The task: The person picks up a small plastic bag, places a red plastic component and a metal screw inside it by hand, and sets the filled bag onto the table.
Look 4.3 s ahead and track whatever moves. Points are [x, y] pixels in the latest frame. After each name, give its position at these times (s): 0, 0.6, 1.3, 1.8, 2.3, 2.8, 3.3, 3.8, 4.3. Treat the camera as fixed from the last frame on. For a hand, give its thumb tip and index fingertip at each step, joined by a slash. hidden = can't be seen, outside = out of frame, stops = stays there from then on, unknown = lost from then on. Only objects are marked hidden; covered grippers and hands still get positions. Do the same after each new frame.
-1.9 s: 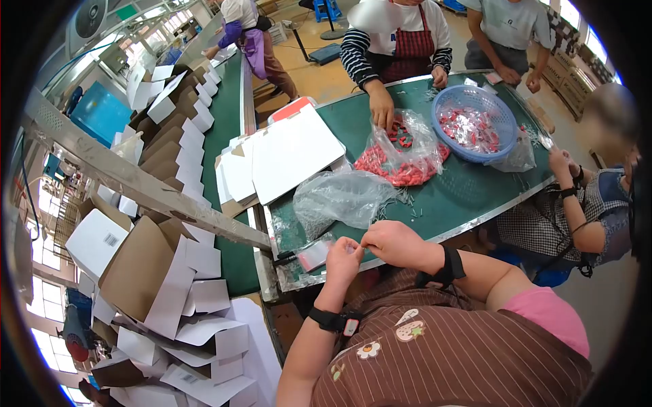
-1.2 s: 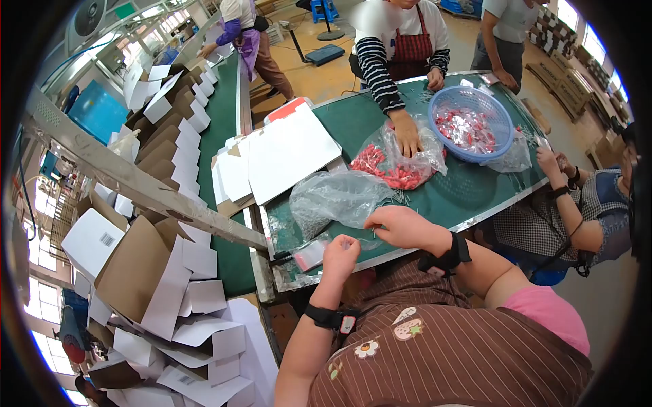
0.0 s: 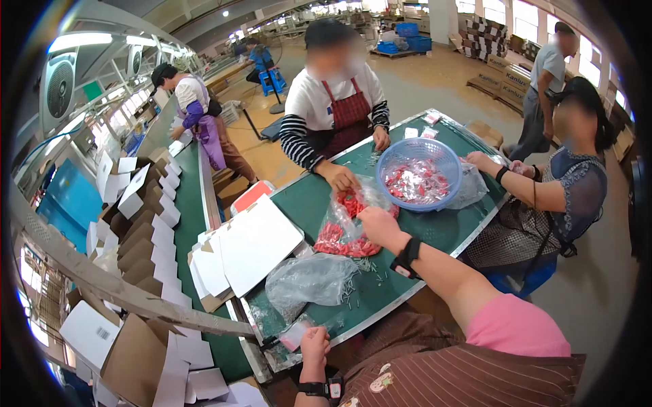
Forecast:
small clear zip bag: [334, 328] [334, 326] [333, 325] [332, 321] [333, 322] [333, 324] [327, 326] [321, 329] [315, 332]
large clear bag of red parts: [352, 223] [330, 203] [300, 215] stops
large clear bag of screws: [309, 282] [309, 282] [309, 282] [309, 282] [309, 282] [305, 285] [302, 283] [300, 289] [294, 288]
left hand: [323, 329]/[322, 330] [323, 329]/[322, 331] [324, 327]/[324, 330] [324, 327]/[324, 330] [324, 326]/[325, 331] [325, 327]/[326, 331] [321, 316]/[317, 314] [320, 322]/[315, 322] [306, 330]/[303, 330]
right hand: [365, 225]/[362, 221] [370, 230]/[365, 226] [389, 244]/[387, 242] [331, 255]/[332, 251] [323, 252]/[320, 247] [306, 296]/[299, 282] [316, 293]/[296, 286] [321, 276]/[305, 266] [318, 265]/[303, 255]

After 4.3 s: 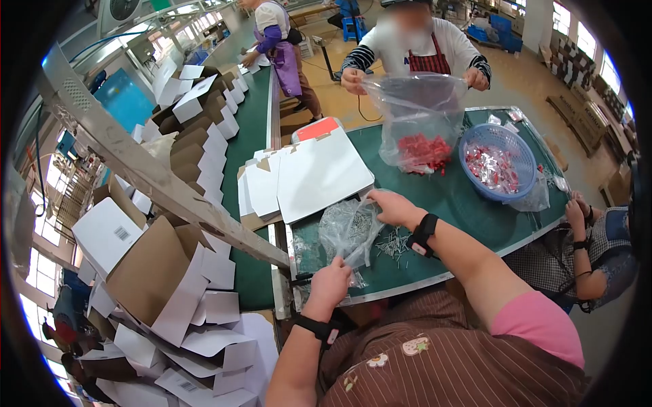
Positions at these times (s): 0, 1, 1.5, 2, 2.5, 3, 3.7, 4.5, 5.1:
small clear zip bag: [357, 281] hidden hidden hidden [371, 288] [372, 274] [377, 267] [383, 262] [394, 266]
large clear bag of screws: [349, 230] [363, 230] stops
red plastic component: hidden hidden hidden hidden hidden [399, 241] hidden hidden [397, 270]
left hand: [348, 277]/[345, 276] [355, 302]/[351, 301] [363, 299]/[356, 300] [368, 299]/[362, 299] [366, 292]/[362, 293] [367, 276]/[357, 275] [379, 272]/[373, 274] [381, 262]/[376, 264] [387, 265]/[385, 265]
right hand: [382, 214]/[370, 198] [435, 175]/[437, 164] [437, 175]/[436, 168] [444, 185]/[445, 181] [445, 185]/[443, 183] [404, 243]/[399, 235] [391, 279]/[378, 272] [395, 268]/[387, 259] [406, 264]/[405, 258]

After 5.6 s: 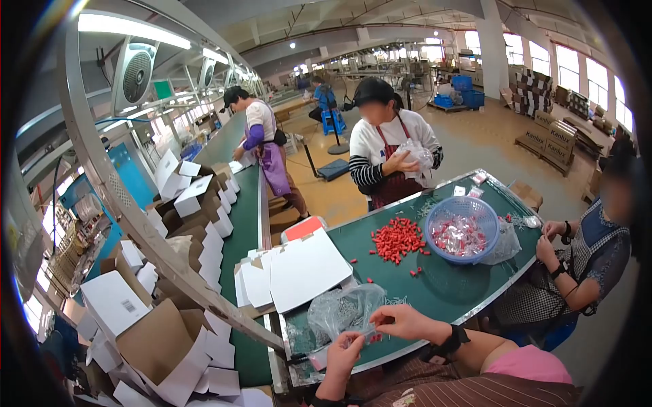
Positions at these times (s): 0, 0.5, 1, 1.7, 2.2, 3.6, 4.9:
small clear zip bag: [372, 336] [370, 336] [375, 335] [379, 330] [457, 233] hidden hidden
left hand: [363, 337]/[362, 336] [365, 337]/[363, 336] [373, 339]/[373, 337] [379, 340]/[382, 340] [352, 359]/[350, 351] [336, 356]/[348, 357] [323, 348]/[324, 349]
right hand: [379, 330]/[374, 321] [376, 330]/[371, 322] [375, 327]/[376, 322] [383, 312]/[383, 309] [463, 214]/[464, 206] [522, 403]/[552, 405] [341, 344]/[339, 343]

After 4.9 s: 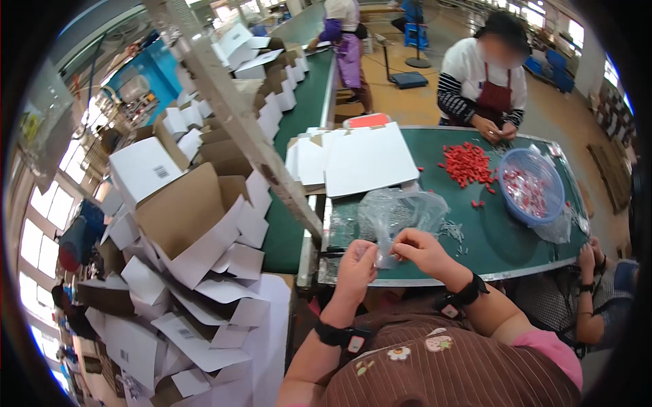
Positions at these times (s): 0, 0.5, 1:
left hand: [374, 247]/[374, 249] [368, 249]/[372, 262] [358, 265]/[367, 264]
right hand: [396, 248]/[393, 247] [384, 252]/[388, 257] [392, 239]/[392, 247]

